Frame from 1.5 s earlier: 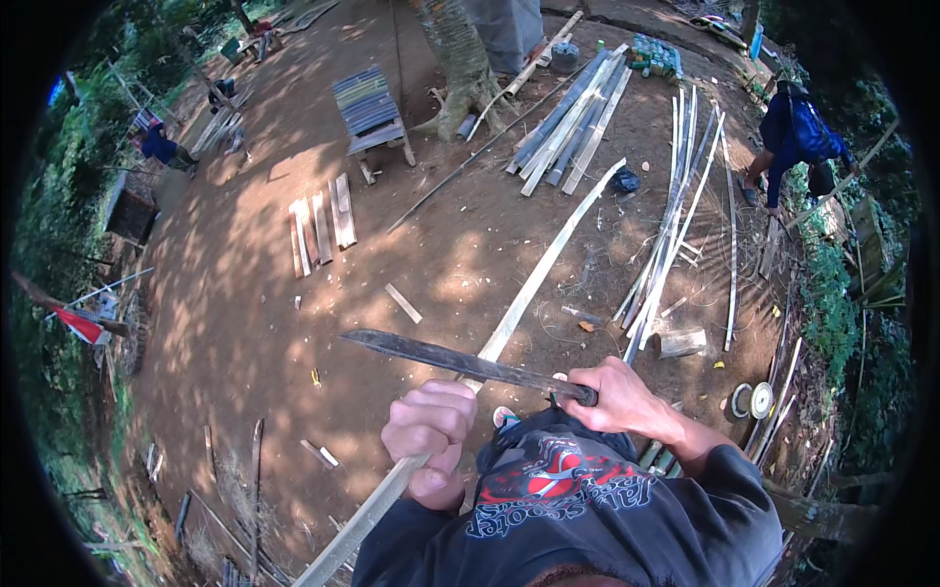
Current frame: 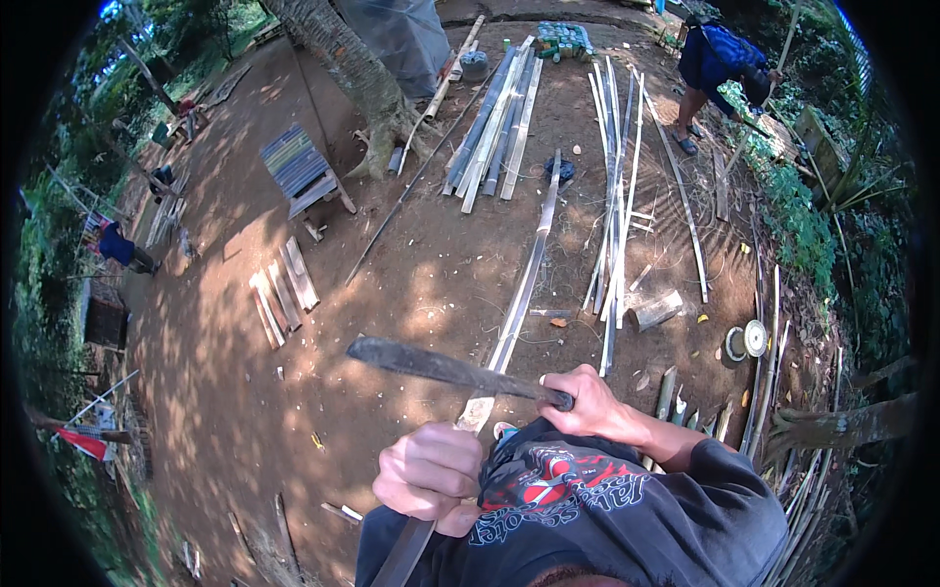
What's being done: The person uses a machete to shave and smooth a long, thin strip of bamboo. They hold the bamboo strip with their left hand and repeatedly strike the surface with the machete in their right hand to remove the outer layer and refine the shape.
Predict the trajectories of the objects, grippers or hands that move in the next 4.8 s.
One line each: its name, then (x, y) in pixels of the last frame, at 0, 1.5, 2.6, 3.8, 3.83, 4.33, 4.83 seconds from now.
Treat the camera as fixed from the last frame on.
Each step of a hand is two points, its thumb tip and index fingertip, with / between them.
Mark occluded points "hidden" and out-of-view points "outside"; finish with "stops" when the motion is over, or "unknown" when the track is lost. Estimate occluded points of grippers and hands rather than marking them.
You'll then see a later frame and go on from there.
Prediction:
long thin bamboo strip: (480, 404) (396, 370) (368, 494) (373, 427) (374, 424) (387, 404) (393, 416)
machete with dark handle: (463, 374) (550, 243) (468, 288) (428, 334) (417, 360) (440, 337) (442, 358)
left hand: (483, 503)/(448, 498) (340, 443)/(367, 453) (345, 582)/(315, 530) (319, 516)/(344, 517) (323, 513)/(344, 514) (330, 515)/(347, 516) (358, 525)/(366, 519)
right hand: (544, 398)/(558, 395) (565, 304)/(574, 307) (449, 336)/(467, 337) (498, 385)/(515, 384) (485, 401)/(504, 398) (518, 372)/(526, 367) (528, 368)/(537, 358)

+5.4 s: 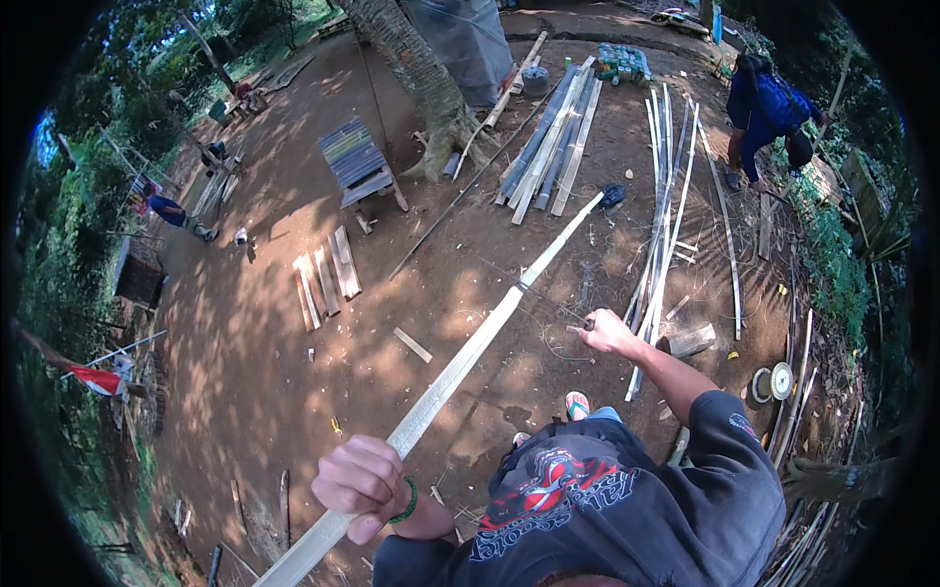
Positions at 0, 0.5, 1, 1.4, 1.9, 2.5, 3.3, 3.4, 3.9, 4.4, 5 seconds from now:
long thin bamboo strip: (426, 408) (391, 463) (390, 468) (409, 447) (379, 439) (429, 398) (459, 359) (457, 356) (462, 346) (471, 353) (487, 342)
machete with dark handle: (539, 296) (566, 293) (587, 329) (552, 285) (514, 314) (427, 359) (529, 304) (486, 318) (483, 314) (468, 346) (559, 293)
left hand: (380, 508)/(375, 500) (357, 544)/(356, 535) (333, 570)/(334, 557) outside/(318, 574) (330, 567)/(245, 463) (353, 438)/(396, 440) (378, 410)/(412, 421) (370, 410)/(406, 419) (373, 405)/(407, 412) (390, 412)/(424, 419) (405, 393)/(436, 403)
right hand: (586, 336)/(590, 338) (606, 330)/(614, 329) (616, 335)/(623, 334) (543, 308)/(538, 314) (494, 326)/(496, 329) (486, 414)/(508, 415) (565, 351)/(575, 354) (548, 363)/(559, 363) (547, 358)/(555, 360) (547, 390)/(555, 389) (591, 331)/(597, 333)

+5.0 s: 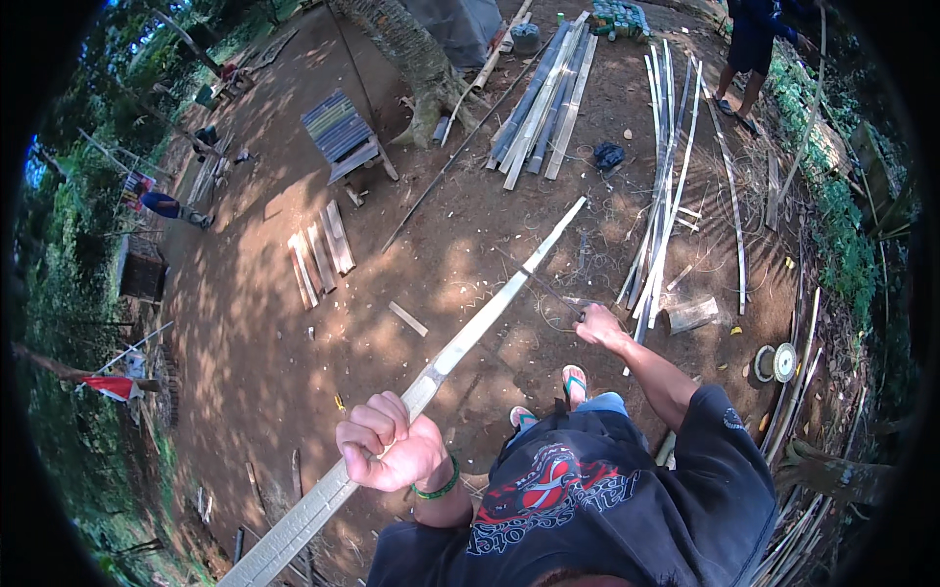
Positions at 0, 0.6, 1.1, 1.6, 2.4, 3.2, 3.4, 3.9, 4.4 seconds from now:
long thin bamboo strip: (426, 386) (419, 369) (418, 370) (415, 354) (406, 382) (412, 382) (407, 394) (389, 369) (426, 378)
machete with dark handle: (540, 283) (478, 295) (474, 313) (525, 263) (544, 250) (525, 289) (591, 313) (487, 296) (475, 305)
left hand: (341, 446)/(377, 449) (337, 433)/(373, 437) (338, 432)/(371, 439) (337, 408)/(370, 419) (316, 444)/(352, 450) (335, 455)/(369, 444) (340, 466)/(367, 451) (290, 475)/(335, 420) (327, 513)/(379, 450)
right hand: (576, 324)/(582, 325) (536, 343)/(544, 345) (541, 357)/(548, 357) (559, 305)/(565, 304) (580, 292)/(586, 292) (563, 323)/(570, 322) (606, 323)/(612, 321) (537, 360)/(552, 358) (527, 369)/(540, 371)

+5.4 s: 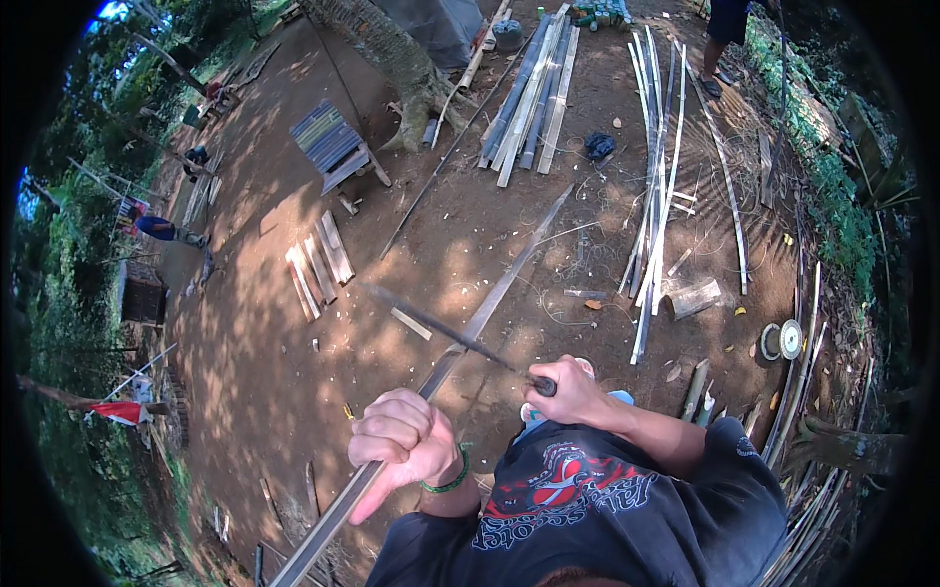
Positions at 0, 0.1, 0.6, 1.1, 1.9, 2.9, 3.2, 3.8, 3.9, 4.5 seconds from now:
long thin bamboo strip: (438, 376) (434, 374) (434, 379) (422, 362) (408, 370) (354, 459) (339, 463) (328, 476) (328, 476) (314, 507)
machete with dark handle: (458, 338) (487, 329) (517, 275) (498, 275) (628, 304) (658, 358) (630, 347) (565, 315) (551, 315) (524, 332)
left hand: (355, 523)/(395, 453) (339, 514)/(382, 449) (339, 519)/(383, 453) (325, 510)/(367, 444) (320, 504)/(359, 443) (285, 568)/(313, 518) (284, 551)/(299, 502) (288, 548)/(306, 498) (293, 545)/(305, 498) (311, 537)/(331, 491)
right hand: (531, 390)/(543, 387) (533, 378)/(544, 378) (562, 340)/(570, 343) (551, 333)/(563, 332) (626, 306)/(632, 307) (653, 368)/(661, 369) (628, 360)/(634, 362) (577, 350)/(591, 357) (569, 353)/(582, 360) (551, 377)/(565, 379)

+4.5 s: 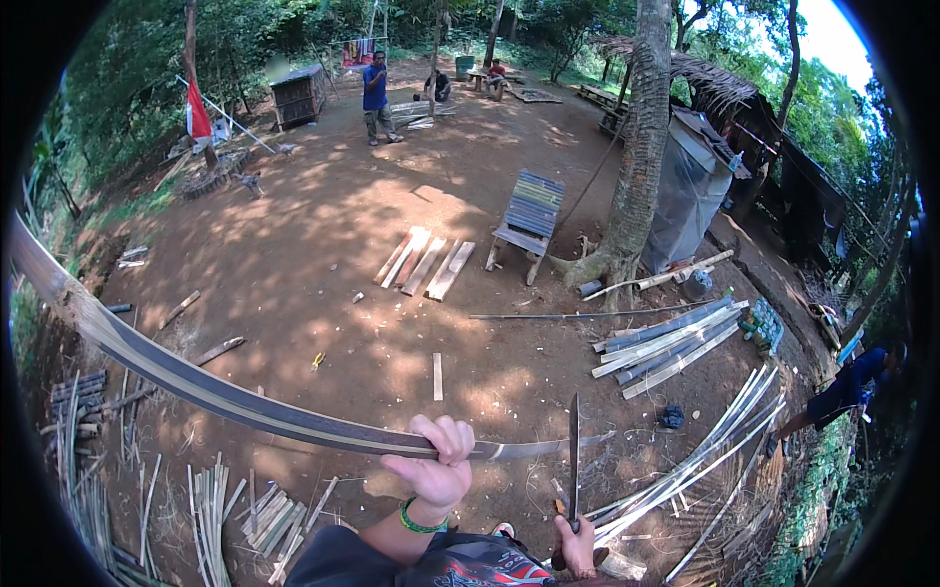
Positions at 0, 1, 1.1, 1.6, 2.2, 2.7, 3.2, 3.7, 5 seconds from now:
long thin bamboo strip: (411, 445) (508, 497) (514, 496) (532, 489) (528, 490) (531, 490) (535, 492) stops
machete with dark handle: (574, 477) (560, 482) (551, 480) (504, 493) (504, 498) (487, 508) (493, 507) stops
left hand: (374, 462)/(441, 449) (462, 565)/(468, 541) (471, 568)/(474, 546) (483, 560)/(482, 541) (480, 567)/(479, 541) (444, 569)/(483, 542) (445, 572)/(488, 542) (459, 578)/(492, 548) (444, 572)/(488, 545)
right hand: (558, 519)/(562, 528) (557, 547)/(564, 533) (552, 554)/(559, 538) (559, 554)/(552, 554) (556, 555)/(546, 555) (552, 562)/(542, 565) (555, 560)/(549, 563) stops

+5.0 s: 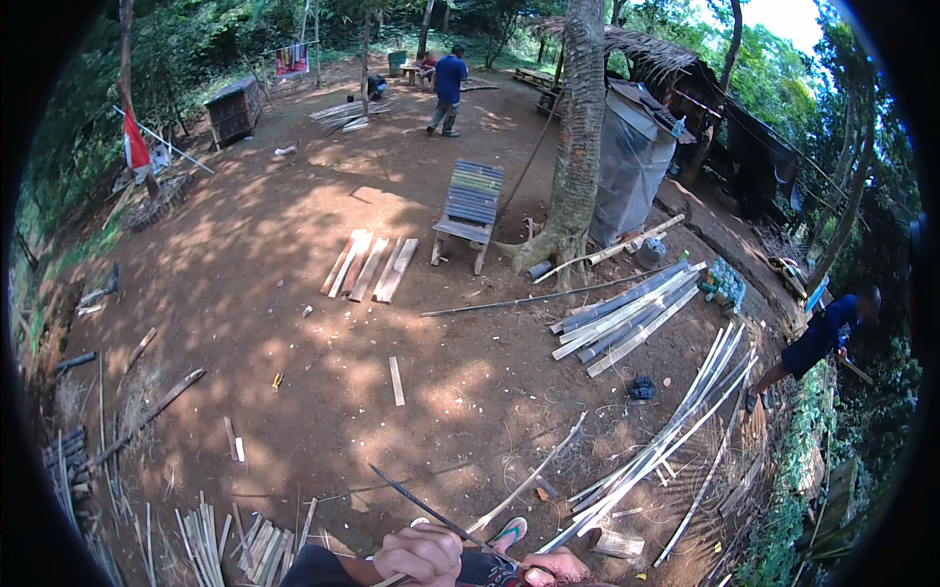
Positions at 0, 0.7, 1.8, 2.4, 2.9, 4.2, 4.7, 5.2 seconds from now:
machete with dark handle: (449, 525) (450, 520) (450, 526) (448, 525) (447, 525) (483, 489) (495, 494) (537, 485)
left hand: outside/(435, 578) outside/(434, 574) outside/(434, 578) outside/(431, 578) outside/(429, 575) outside/(421, 580) outside/(393, 566) (327, 582)/(376, 568)
right hand: (525, 577)/(523, 578) (530, 571)/(530, 575) (523, 573)/(529, 579) (523, 572)/(524, 576) (523, 569)/(530, 578) (534, 555)/(536, 558) (536, 542)/(533, 555) (557, 525)/(557, 545)

